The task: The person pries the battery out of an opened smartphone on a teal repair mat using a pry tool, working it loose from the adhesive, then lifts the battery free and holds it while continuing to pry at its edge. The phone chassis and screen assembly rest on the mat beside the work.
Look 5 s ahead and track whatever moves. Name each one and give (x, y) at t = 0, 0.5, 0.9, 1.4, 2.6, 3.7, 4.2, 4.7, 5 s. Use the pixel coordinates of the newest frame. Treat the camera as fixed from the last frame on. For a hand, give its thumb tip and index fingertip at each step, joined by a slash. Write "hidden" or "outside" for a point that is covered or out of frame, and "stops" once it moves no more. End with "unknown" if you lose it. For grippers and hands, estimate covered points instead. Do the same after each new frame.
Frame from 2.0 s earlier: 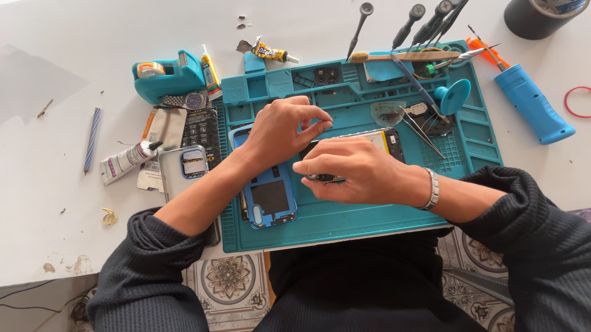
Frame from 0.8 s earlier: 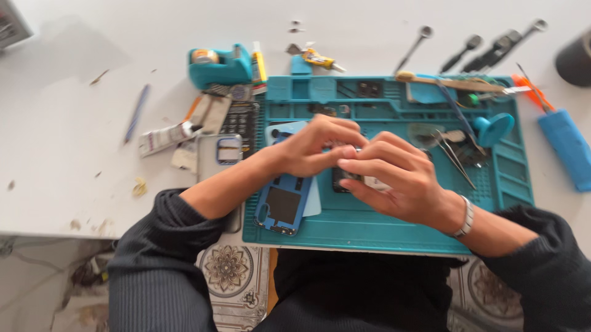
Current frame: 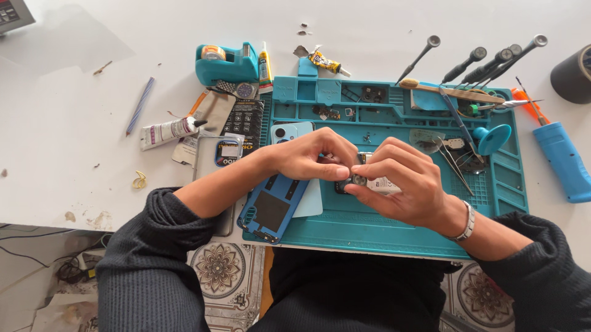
dark precision screwdriver: (359, 179) (381, 159) (405, 127) (421, 122) hidden hidden hidden hidden hidden
blue-handled metal pry tool: (459, 122) (459, 122) hidden hidden hidden (470, 106) (446, 123) (442, 129) (442, 128)
left hand: (345, 176)/(339, 182) (355, 144)/(353, 142) (369, 154)/(378, 130) (377, 142)/(379, 137) (371, 205)/(380, 158) (360, 214)/(367, 165) stops
right hand: (347, 192)/(358, 171) (377, 155)/(395, 141) (411, 119)/(423, 110) (424, 113)/(440, 107) (448, 142)/(453, 133) (456, 109)/(463, 103) (437, 123)/(439, 113) (435, 130)/(432, 122) (433, 131)/(432, 120)

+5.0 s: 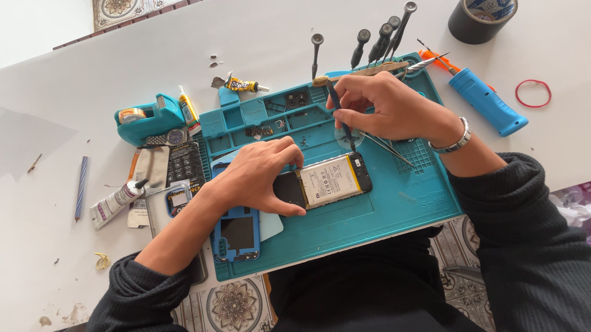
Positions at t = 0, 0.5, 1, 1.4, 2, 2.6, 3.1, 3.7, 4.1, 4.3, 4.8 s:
blue-handled metal pry tool: (341, 113) (345, 111) (360, 115) (365, 120) (348, 110) (345, 109) (344, 110) (345, 94) (356, 101) (358, 108) (372, 92)
left hand: (304, 214)/(294, 166) (303, 212)/(294, 165) (304, 212)/(290, 168) (305, 213)/(291, 169) (306, 213)/(292, 169) (304, 212)/(290, 168) (304, 212)/(289, 170) (304, 212)/(291, 169) (305, 211)/(291, 169) (306, 212)/(291, 169) (306, 222)/(285, 173)
right hand: (340, 116)/(336, 106) (344, 118)/(344, 113) (363, 127)/(354, 136) (366, 135)/(360, 148) (344, 121)/(347, 117) (336, 103)/(339, 107) (334, 103)/(340, 107) (338, 95)/(341, 98) (355, 114)/(365, 108) (357, 132)/(373, 117) (373, 109)/(401, 99)

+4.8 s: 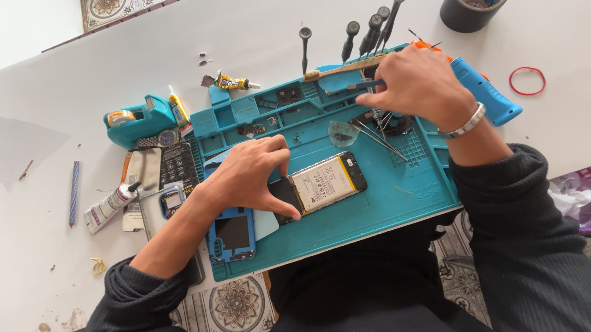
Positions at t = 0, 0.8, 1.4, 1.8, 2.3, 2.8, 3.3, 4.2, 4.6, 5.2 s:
opened smartphone chassis with battery: (317, 185) (316, 174) stops
dark precision screwdriver: hidden (328, 108) (334, 121) hidden hidden hidden hidden hidden hidden hidden
blue-handled metal pry tool: (363, 86) (351, 114) (352, 128) (355, 143) (348, 171) (347, 168) (354, 164) (348, 158) (349, 150) (354, 157)
left hand: (298, 221)/(276, 173) (290, 209)/(282, 160) (291, 208)/(285, 159) stops
right hand: (364, 104)/(392, 92) (333, 128)/(320, 103) (338, 142)/(332, 123) (341, 157)/(354, 136) (355, 170)/(339, 145) (349, 176)/(348, 137) (357, 160)/(355, 145) (355, 161)/(344, 130) (356, 155)/(356, 136) (351, 167)/(348, 135)

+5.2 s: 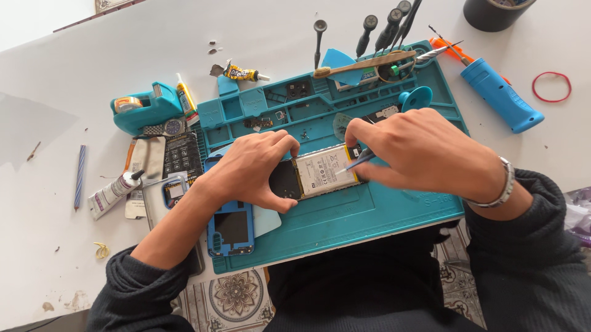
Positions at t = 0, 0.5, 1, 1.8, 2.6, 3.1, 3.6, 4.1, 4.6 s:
dark precision screwdriver: hidden hidden (336, 125) (331, 116) (344, 113) (352, 111) stops
blue-handled metal pry tool: (360, 160) (358, 157) (354, 126) (350, 120) (361, 121) (355, 123) (349, 126) (335, 138) (338, 129)
narrow black speaker module: (356, 166) (356, 166) (356, 166) (356, 166) (356, 166) (353, 165) (331, 134) (315, 138) (314, 124)
left hand: (294, 203)/(289, 154) (293, 204)/(288, 155) (302, 185)/(289, 156) (300, 177)/(298, 140) (300, 177)/(295, 127) (300, 177)/(296, 135) (300, 177)/(297, 133) (300, 178)/(295, 133) (300, 176)/(295, 125)
right hand: (356, 170)/(356, 137) (361, 166)/(360, 139) (334, 129)/(341, 115) (332, 122)/(340, 108) (349, 140)/(352, 124) (357, 184)/(353, 142) (340, 143)/(348, 126) (336, 153)/(341, 145) (334, 148)/(339, 139)

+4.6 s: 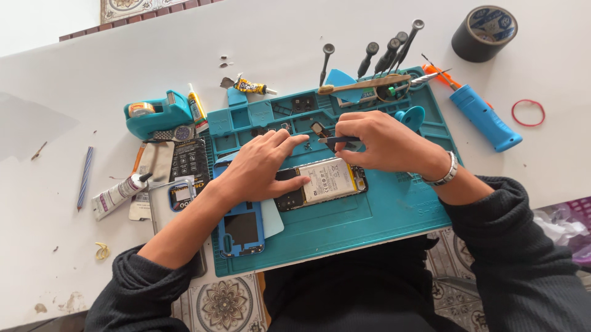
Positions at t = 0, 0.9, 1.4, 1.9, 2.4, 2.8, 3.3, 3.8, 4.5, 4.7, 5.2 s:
blue-handled metal pry tool: (344, 139) (350, 143) (331, 167) (331, 159) (329, 156) (325, 159) (327, 165) (324, 161) stops
narrow black speaker module: (323, 134) (323, 128) (302, 162) (297, 164) (291, 162) (284, 155) (283, 149) (280, 138) (283, 143) stops
left hand: (308, 181)/(305, 134) (309, 176)/(306, 130) (307, 172)/(305, 142) (301, 170)/(294, 160) (293, 168)/(298, 152) (289, 160)/(296, 143) (290, 157)/(293, 136) (286, 143)/(288, 119) (281, 142)/(286, 135) (275, 133)/(279, 131) (279, 134)/(279, 136)
right hand: (341, 156)/(345, 148) (336, 156)/(344, 143) (325, 183)/(326, 169) (327, 170)/(323, 162) (323, 172)/(326, 157) (325, 168)/(318, 158) (323, 174)/(319, 166) (326, 171)/(318, 158) (326, 168)/(316, 155) (326, 170)/(317, 156) (329, 206)/(322, 158)

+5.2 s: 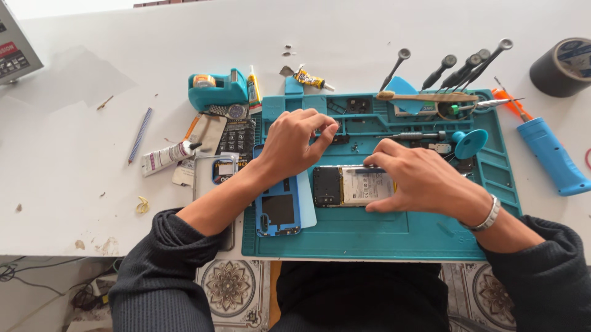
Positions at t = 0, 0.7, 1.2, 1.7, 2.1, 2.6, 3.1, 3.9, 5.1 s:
opened smartphone chassis with battery: (361, 186) (367, 190) (369, 191) (369, 191) (369, 190) (368, 191) (368, 191) (370, 192) (362, 145)
blue-handled metal pry tool: (369, 166) (369, 169) (364, 167) (360, 168) (365, 164) (387, 143) (373, 162) (365, 170) (386, 128)
black motherboard cover plate: (327, 186) (327, 186) (327, 186) (327, 186) (335, 184) (330, 130) (322, 131) (320, 129) (313, 127)
left hand: (334, 129)/(333, 131) (340, 213)/(343, 165) (334, 222)/(332, 166) (335, 221)/(328, 165) (340, 207)/(329, 165) (334, 132)/(329, 115) (325, 124)/(318, 91) (333, 130)/(315, 91) (362, 182)/(362, 129)
right hand: (368, 209)/(369, 161) (380, 215)/(380, 168) (378, 173)/(370, 165) (372, 171)/(361, 166) (375, 169)/(365, 163) (386, 151)/(379, 141) (369, 201)/(369, 158) (375, 216)/(371, 168) (359, 153)/(383, 138)

